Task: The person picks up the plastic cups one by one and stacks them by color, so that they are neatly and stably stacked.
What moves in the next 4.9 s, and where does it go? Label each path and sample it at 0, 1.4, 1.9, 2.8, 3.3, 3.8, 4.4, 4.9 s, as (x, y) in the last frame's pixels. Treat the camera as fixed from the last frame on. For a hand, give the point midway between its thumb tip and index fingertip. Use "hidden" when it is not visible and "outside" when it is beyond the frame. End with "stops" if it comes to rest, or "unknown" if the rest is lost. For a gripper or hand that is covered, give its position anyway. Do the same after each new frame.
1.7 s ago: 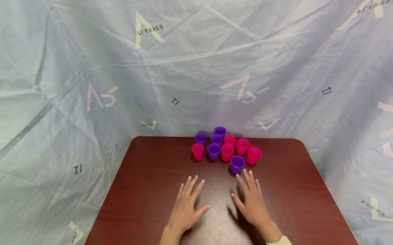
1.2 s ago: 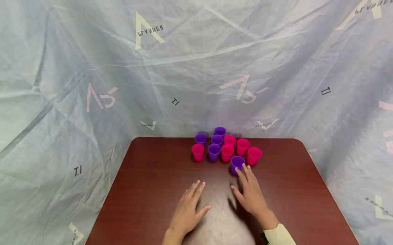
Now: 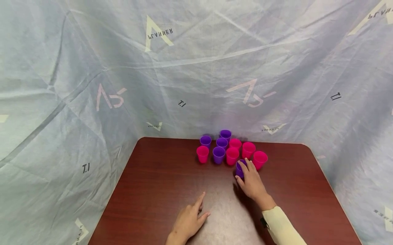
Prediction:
purple plastic cup: (241, 168) (229, 179) (222, 186) (214, 194) (212, 197) (210, 199) stops
right hand: (239, 169) (230, 176) (222, 183) (211, 194) (208, 199) (205, 200) (208, 197) (212, 189)

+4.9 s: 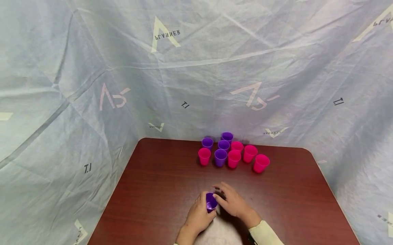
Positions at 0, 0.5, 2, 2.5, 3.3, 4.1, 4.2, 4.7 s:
purple plastic cup: (220, 157) (220, 157) hidden hidden hidden hidden (217, 165) (216, 163)
right hand: (213, 191) (217, 175) (216, 159) (215, 157) (216, 159) (218, 164) (218, 163) (217, 160)

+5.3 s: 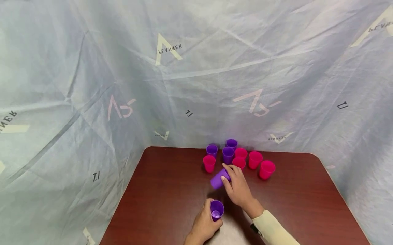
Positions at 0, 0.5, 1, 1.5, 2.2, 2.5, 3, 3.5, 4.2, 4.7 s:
purple plastic cup: (220, 180) (220, 192) (219, 199) (218, 204) (216, 207) stops
right hand: (223, 171) (221, 182) (217, 191) (212, 202) (209, 209) (208, 209) (208, 208) (214, 197) (222, 172) (227, 162)

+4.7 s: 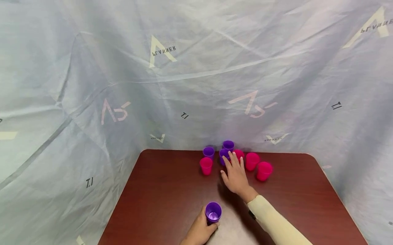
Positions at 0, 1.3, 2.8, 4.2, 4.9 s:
purple plastic cup: (223, 157) hidden (218, 163) (219, 180) (215, 197)
right hand: (223, 164) (220, 159) (220, 167) (220, 176) (214, 189)

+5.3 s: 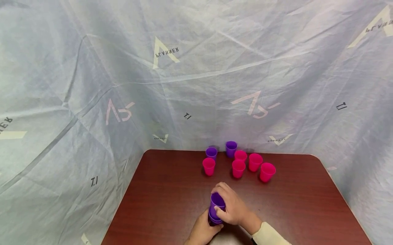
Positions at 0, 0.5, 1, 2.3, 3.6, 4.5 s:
right hand: (214, 202) (213, 213) (211, 211) (211, 165) (207, 151) (209, 144)

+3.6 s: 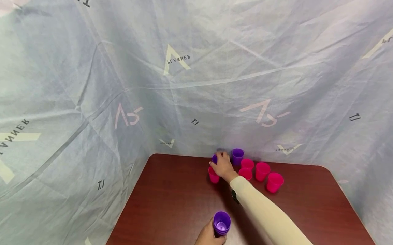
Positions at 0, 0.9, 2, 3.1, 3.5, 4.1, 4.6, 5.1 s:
purple plastic cup: (215, 159) (216, 153) (219, 163) (222, 207) (222, 214) (222, 220) stops
left hand: (225, 231) (225, 231) (226, 230) (226, 230) (225, 229) (225, 228) (225, 226) (225, 220)
right hand: (213, 158) (216, 150) (217, 154) (217, 198) (217, 210) (216, 218) (217, 223) (215, 222)

